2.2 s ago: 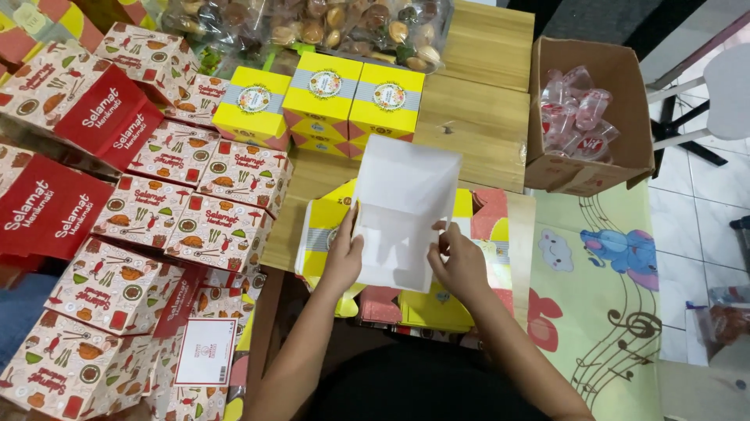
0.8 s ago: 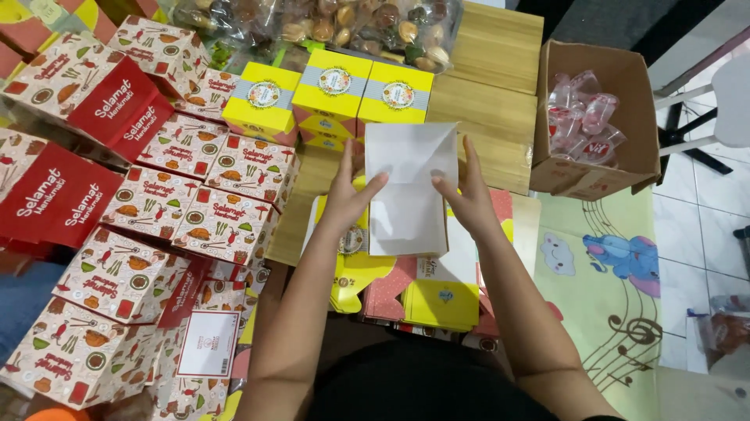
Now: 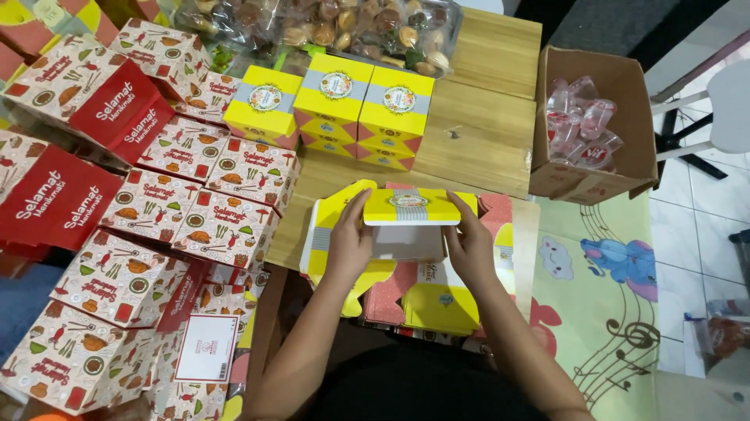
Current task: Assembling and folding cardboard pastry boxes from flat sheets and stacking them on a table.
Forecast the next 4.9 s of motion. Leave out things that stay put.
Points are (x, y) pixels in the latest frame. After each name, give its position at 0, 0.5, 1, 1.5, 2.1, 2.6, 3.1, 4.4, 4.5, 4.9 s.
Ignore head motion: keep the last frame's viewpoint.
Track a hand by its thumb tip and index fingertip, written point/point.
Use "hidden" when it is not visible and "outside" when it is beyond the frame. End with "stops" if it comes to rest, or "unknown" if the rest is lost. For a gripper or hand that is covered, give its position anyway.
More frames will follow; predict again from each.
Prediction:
left hand: (366, 223)/(369, 189) (375, 233)/(372, 198) (378, 235)/(372, 200) (377, 230)/(367, 194) (369, 233)/(370, 197) (366, 220)/(374, 190) (379, 237)/(374, 198) (366, 241)/(366, 197) (357, 238)/(359, 207) (368, 242)/(373, 229)
right hand: (449, 225)/(449, 192) (443, 241)/(447, 204) (440, 246)/(446, 206) (436, 244)/(443, 205) (445, 240)/(447, 199) (445, 241)/(445, 198) (443, 238)/(448, 197) (444, 243)/(443, 203) (456, 236)/(451, 209) (446, 238)/(443, 233)

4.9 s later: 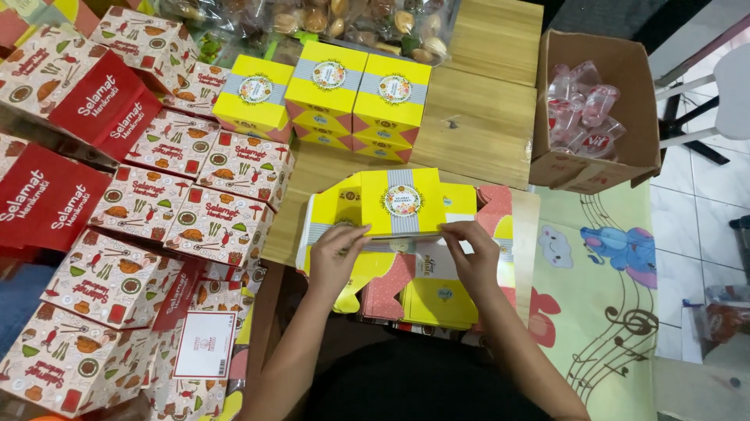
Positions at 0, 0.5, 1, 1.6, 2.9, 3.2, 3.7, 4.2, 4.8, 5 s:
yellow pastry box: (402, 206) (403, 205) (402, 206) (389, 201) (244, 72) stops
yellow and pink flat box sheet: (405, 254) (405, 254) (405, 254) (405, 254) (405, 254) (405, 254) (405, 254) (405, 254) (432, 246) (435, 250)
left hand: (365, 238)/(369, 224) (367, 239)/(371, 229) (372, 238)/(360, 217) (367, 248)/(338, 211) (278, 108)/(185, 69) (278, 109)/(188, 71) (277, 106)/(186, 69) (374, 221)/(338, 178) (397, 246)/(373, 210) (397, 245)/(374, 210)
right hand: (444, 232)/(441, 227) (443, 233)/(441, 227) (441, 229)/(441, 218) (451, 227)/(449, 208) (421, 237)/(414, 228) (419, 239)/(411, 230) (418, 239)/(411, 231) (477, 236)/(495, 212) (508, 231)/(535, 206) (496, 240)/(509, 208)

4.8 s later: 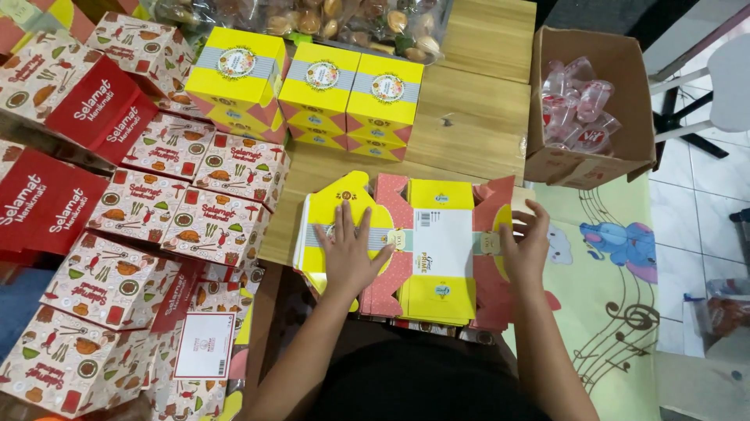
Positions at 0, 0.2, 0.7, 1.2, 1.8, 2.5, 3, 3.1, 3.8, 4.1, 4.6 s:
yellow and pink flat box sheet: (412, 242) (412, 244) (420, 249) (415, 223) (405, 239) (394, 232) (391, 233) (390, 233) (388, 235) (397, 237) (386, 232)
left hand: (392, 245)/(368, 210) (392, 244)/(369, 210) (314, 231)/(308, 208) (263, 228)/(266, 230) (359, 239)/(349, 216) (442, 290)/(428, 226) (431, 259)/(422, 225) (425, 254)/(422, 224) (439, 262)/(446, 243) (470, 269)/(455, 234) (377, 254)/(371, 231)
right hand: (502, 228)/(528, 203) (490, 238)/(502, 205) (524, 239)/(528, 216) (551, 248)/(555, 244) (487, 246)/(502, 228) (433, 221)/(436, 200) (438, 192)/(434, 178) (441, 223)/(429, 196) (465, 256)/(479, 218) (476, 248)/(486, 212) (397, 243)/(392, 221)

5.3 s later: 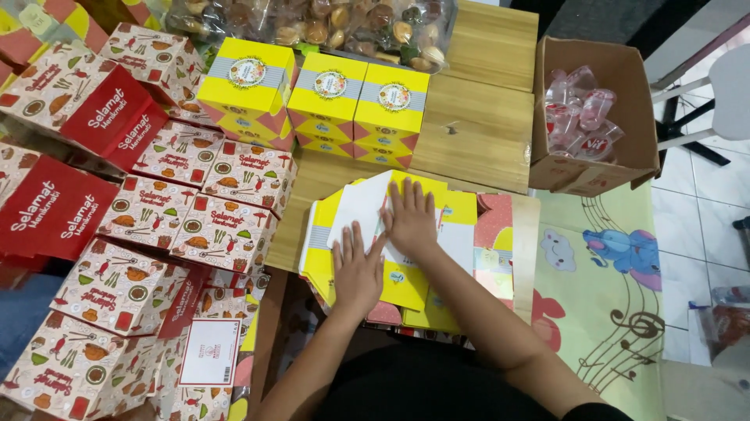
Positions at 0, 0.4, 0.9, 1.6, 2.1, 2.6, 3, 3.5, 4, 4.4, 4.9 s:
yellow and pink flat box sheet: (387, 236) (389, 230) (396, 233) (396, 232) (394, 232) (396, 233) (391, 229) (425, 229) (419, 226) stops
left hand: (380, 255)/(385, 234) (361, 237)/(342, 201) (355, 244)/(352, 217) (384, 186)/(352, 170) (395, 246)/(365, 221) (365, 244)/(350, 217) (352, 239)/(348, 208) (432, 233)/(446, 208) (421, 249)/(435, 204) (420, 215)/(414, 190) (424, 191)/(404, 176)
right hand: (386, 207)/(392, 185) (381, 291)/(367, 266) (394, 235)/(402, 206) (390, 237)/(396, 211) (390, 236)/(394, 210) (380, 246)/(385, 213) (429, 233)/(417, 206) (475, 240)/(465, 219) (449, 235)/(441, 210) (422, 244)/(423, 220) (424, 242)/(423, 219)

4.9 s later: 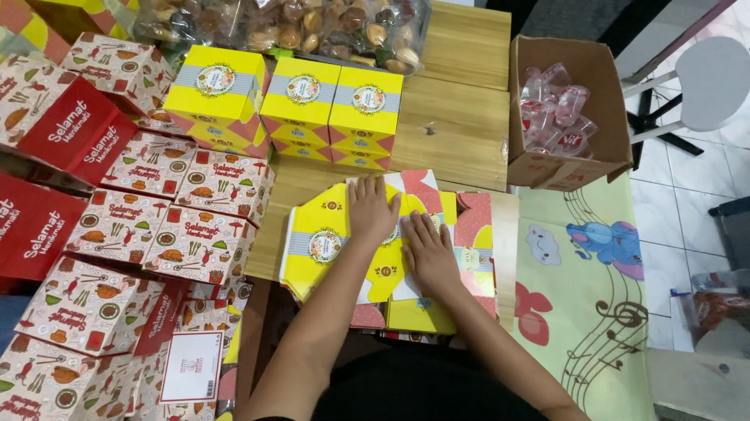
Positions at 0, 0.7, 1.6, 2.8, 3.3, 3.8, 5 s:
yellow and pink flat box sheet: (397, 235) (393, 232) (369, 233) (373, 235) (373, 236) (376, 234) (382, 235)
left hand: (401, 194)/(381, 180) (402, 269)/(371, 225) (350, 267)/(336, 248) (340, 214)/(334, 199) (352, 213)/(337, 193) (347, 212)/(338, 192) (364, 211)/(374, 201)
right hand: (403, 246)/(402, 222) (430, 236)/(418, 217) (422, 242)/(409, 229) (420, 243)/(407, 231) (371, 311)/(365, 255) (365, 262)/(381, 214) (363, 260)/(382, 211)

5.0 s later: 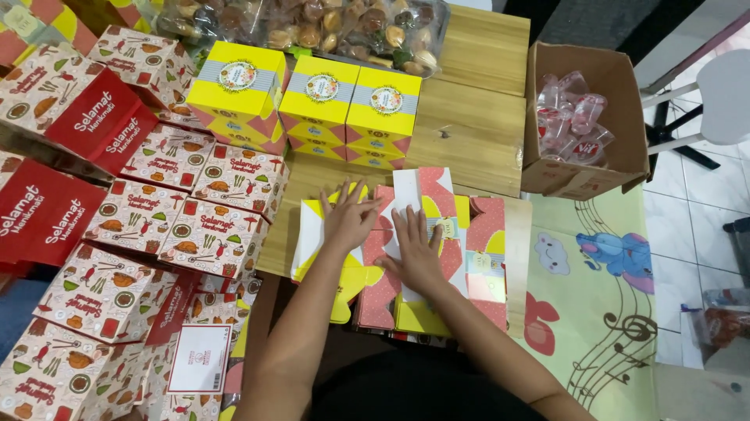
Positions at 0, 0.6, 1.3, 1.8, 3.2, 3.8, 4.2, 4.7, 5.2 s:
yellow and pink flat box sheet: (393, 235) (390, 236) (389, 234) (386, 234) (371, 223) (368, 218) stops
left hand: (376, 211)/(386, 201) (390, 212)/(383, 202) (399, 220)/(381, 199) (328, 212)/(312, 198) (386, 292)/(389, 268) (419, 240)/(422, 215) (445, 243)/(428, 210) (442, 247)/(422, 208) (428, 240)/(414, 205)
right hand: (373, 260)/(394, 212) (371, 260)/(401, 210) (397, 270)/(404, 215) (444, 265)/(435, 229) (455, 261)/(450, 248) (446, 250)/(456, 222) (451, 230)/(448, 227) (465, 189)/(476, 169) (436, 235)/(427, 205)

